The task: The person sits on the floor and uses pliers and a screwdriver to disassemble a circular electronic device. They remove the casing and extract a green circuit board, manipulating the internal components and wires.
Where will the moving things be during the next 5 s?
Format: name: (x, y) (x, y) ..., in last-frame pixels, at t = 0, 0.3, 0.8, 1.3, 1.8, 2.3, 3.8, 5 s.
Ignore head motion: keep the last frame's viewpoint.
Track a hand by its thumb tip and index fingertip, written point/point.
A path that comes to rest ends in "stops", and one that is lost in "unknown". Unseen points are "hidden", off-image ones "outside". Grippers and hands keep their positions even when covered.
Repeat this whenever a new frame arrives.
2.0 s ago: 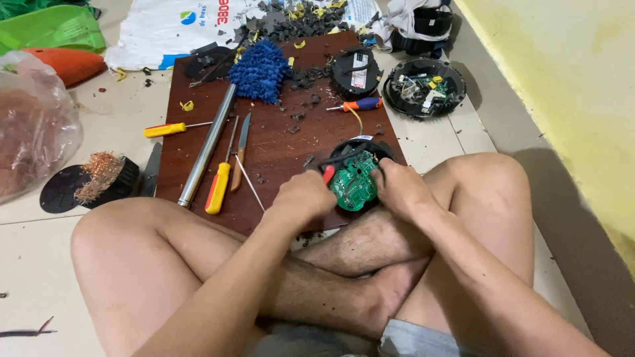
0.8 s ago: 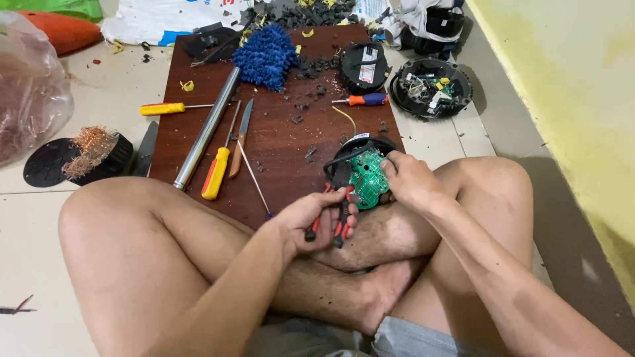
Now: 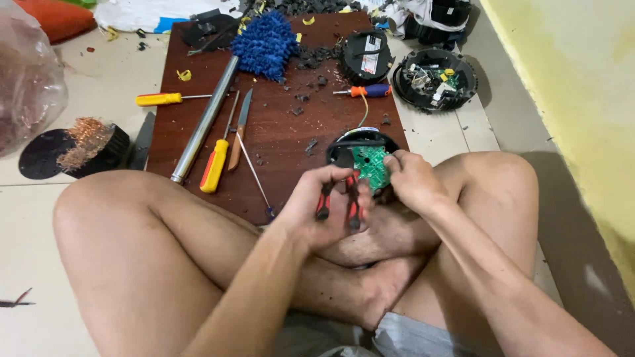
red and black pliers: (340, 186) (326, 180) (302, 188) (299, 182) (308, 176) (305, 194) (309, 181) (318, 151)
green circuit board: (369, 169) (362, 176) (355, 180) (359, 176) (358, 176) (367, 174) (371, 172) (364, 179)
left hand: (354, 172)/(355, 180) (338, 216)/(325, 203) (285, 207)/(286, 190) (291, 209)/(298, 212) (296, 195)/(294, 189) (324, 205)/(320, 208) (327, 197)/(320, 202) (340, 165)/(319, 156)
right hand: (387, 157)/(385, 158) (389, 157)/(386, 159) (379, 160)/(378, 166) (384, 156)/(379, 164) (385, 155)/(384, 165) (394, 149)/(389, 164) (396, 142)/(390, 159) (383, 153)/(378, 158)

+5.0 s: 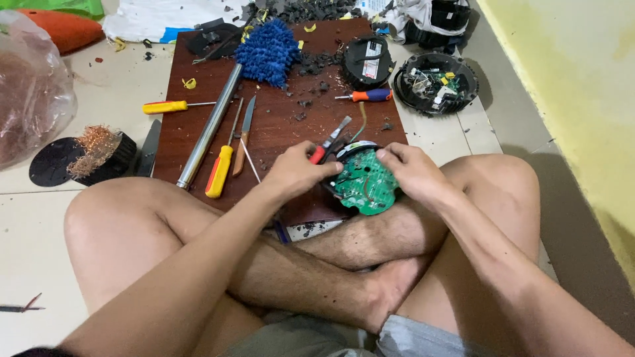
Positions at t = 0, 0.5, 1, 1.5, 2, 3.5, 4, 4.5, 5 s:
red and black pliers: (319, 155) (322, 136) (336, 137) (333, 138) (334, 134) (284, 213) stops
round black device casing: (361, 175) (365, 159) (375, 159) (376, 154) (379, 153) (383, 157) (385, 156) (364, 168) (331, 170)
green circuit board: (364, 181) (369, 167) (379, 163) (389, 152) (393, 154) (393, 154) (394, 154) (371, 164) (315, 161)
left hand: (340, 169)/(320, 160) (336, 142)/(327, 151) (353, 144)/(336, 150) (354, 141)/(341, 156) (354, 142)/(340, 153) (366, 174)/(353, 148) (364, 173)/(351, 146) (346, 194)/(335, 190) (314, 183)/(307, 173)
right hand: (382, 156)/(378, 160) (394, 145)/(385, 150) (386, 133)/(385, 138) (390, 142)/(388, 141) (392, 155)/(396, 150) (406, 124)/(387, 133) (410, 128)/(390, 133) (370, 136)/(367, 142) (315, 127)/(330, 143)

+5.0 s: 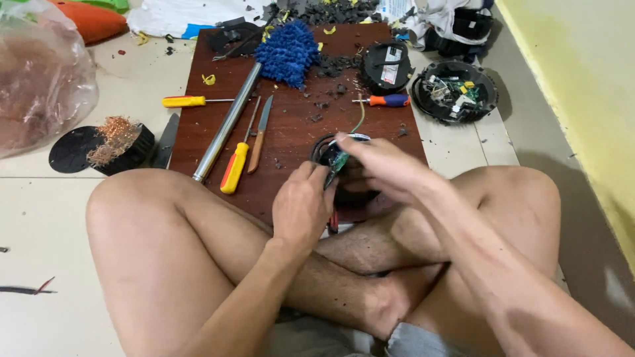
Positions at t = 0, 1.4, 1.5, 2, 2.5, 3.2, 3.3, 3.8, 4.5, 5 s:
round black device casing: (352, 174) (344, 165) (351, 168) (350, 187) (351, 174) (370, 179) (370, 180) (371, 178) (371, 177) (377, 175)
green circuit board: (337, 164) (319, 172) (315, 169) (325, 190) (361, 167) (368, 185) (360, 186) (362, 184) (361, 183) (381, 171)
left hand: (334, 185)/(327, 175) (322, 152)/(314, 155) (318, 157)/(307, 158) (336, 176)/(327, 176) (353, 189)/(352, 193) (348, 198)/(348, 190) (336, 185)/(339, 178) (342, 196)/(342, 178) (344, 209)/(337, 197) (352, 206)/(348, 201)
right hand: (342, 129)/(353, 146) (365, 148)/(358, 139) (363, 148)/(364, 144) (369, 162)/(361, 150) (376, 149)/(376, 147) (383, 157)/(392, 146) (381, 157)/(388, 146) (380, 157)/(387, 144) (382, 157)/(390, 145) (400, 157)/(394, 143)

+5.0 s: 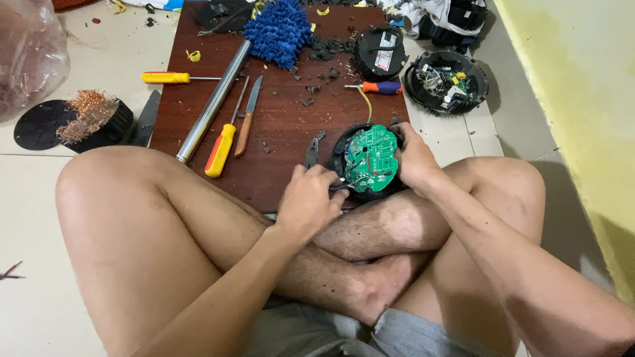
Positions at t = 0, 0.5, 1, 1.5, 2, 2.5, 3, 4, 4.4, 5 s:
round black device casing: (367, 163) (372, 162) (372, 162) (369, 163) (367, 164) (365, 164) (353, 168) (359, 162) (353, 167) (347, 165)
green circuit board: (371, 159) (379, 155) (374, 163) (373, 165) (369, 166) (367, 165) (355, 166) (332, 164) (331, 181) (347, 171)
left hand: (342, 193)/(337, 187) (370, 219)/(359, 207) (361, 161)/(346, 165) (367, 172)/(338, 159) (355, 170)/(340, 162) (348, 172)/(335, 164) (344, 177)/(335, 169) (322, 146)/(324, 163) (337, 180)/(337, 182) (391, 210)/(350, 179)
right hand: (390, 145)/(385, 131) (376, 148)/(381, 133) (384, 144)/(381, 135) (374, 148)/(375, 135) (374, 144)/(372, 135) (372, 150)/(377, 135) (368, 140)/(385, 139) (322, 187)/(334, 201) (367, 157)/(376, 150) (357, 132)/(361, 130)

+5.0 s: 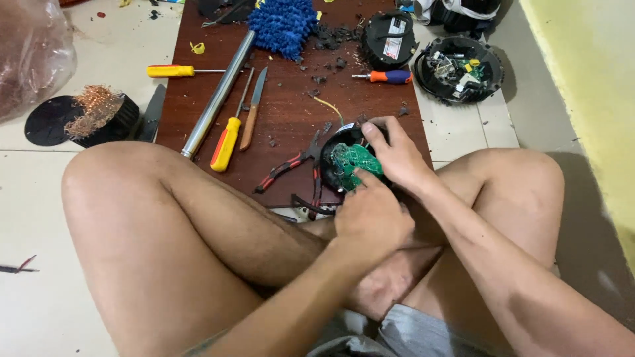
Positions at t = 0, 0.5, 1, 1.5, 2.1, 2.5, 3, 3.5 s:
round black device casing: (354, 159) (355, 159) (346, 146) (352, 135) (365, 165) (360, 167) (349, 168) (348, 168)
green circuit board: (354, 165) (354, 163) (339, 145) (341, 141) (353, 146) (341, 147) (338, 148) (335, 140)
left hand: (400, 205)/(356, 173) (400, 210)/(374, 176) (351, 185)/(332, 158) (293, 153)/(287, 148) (341, 146)/(337, 145) (331, 151)/(329, 163) (333, 157)/(330, 171) (335, 161)/(324, 173)
right hand: (364, 125)/(369, 122) (368, 138)/(374, 122) (349, 124)/(366, 126) (359, 102)/(379, 111) (375, 123)/(380, 156) (365, 127)/(376, 145) (356, 173)/(363, 158) (356, 164)/(364, 159)

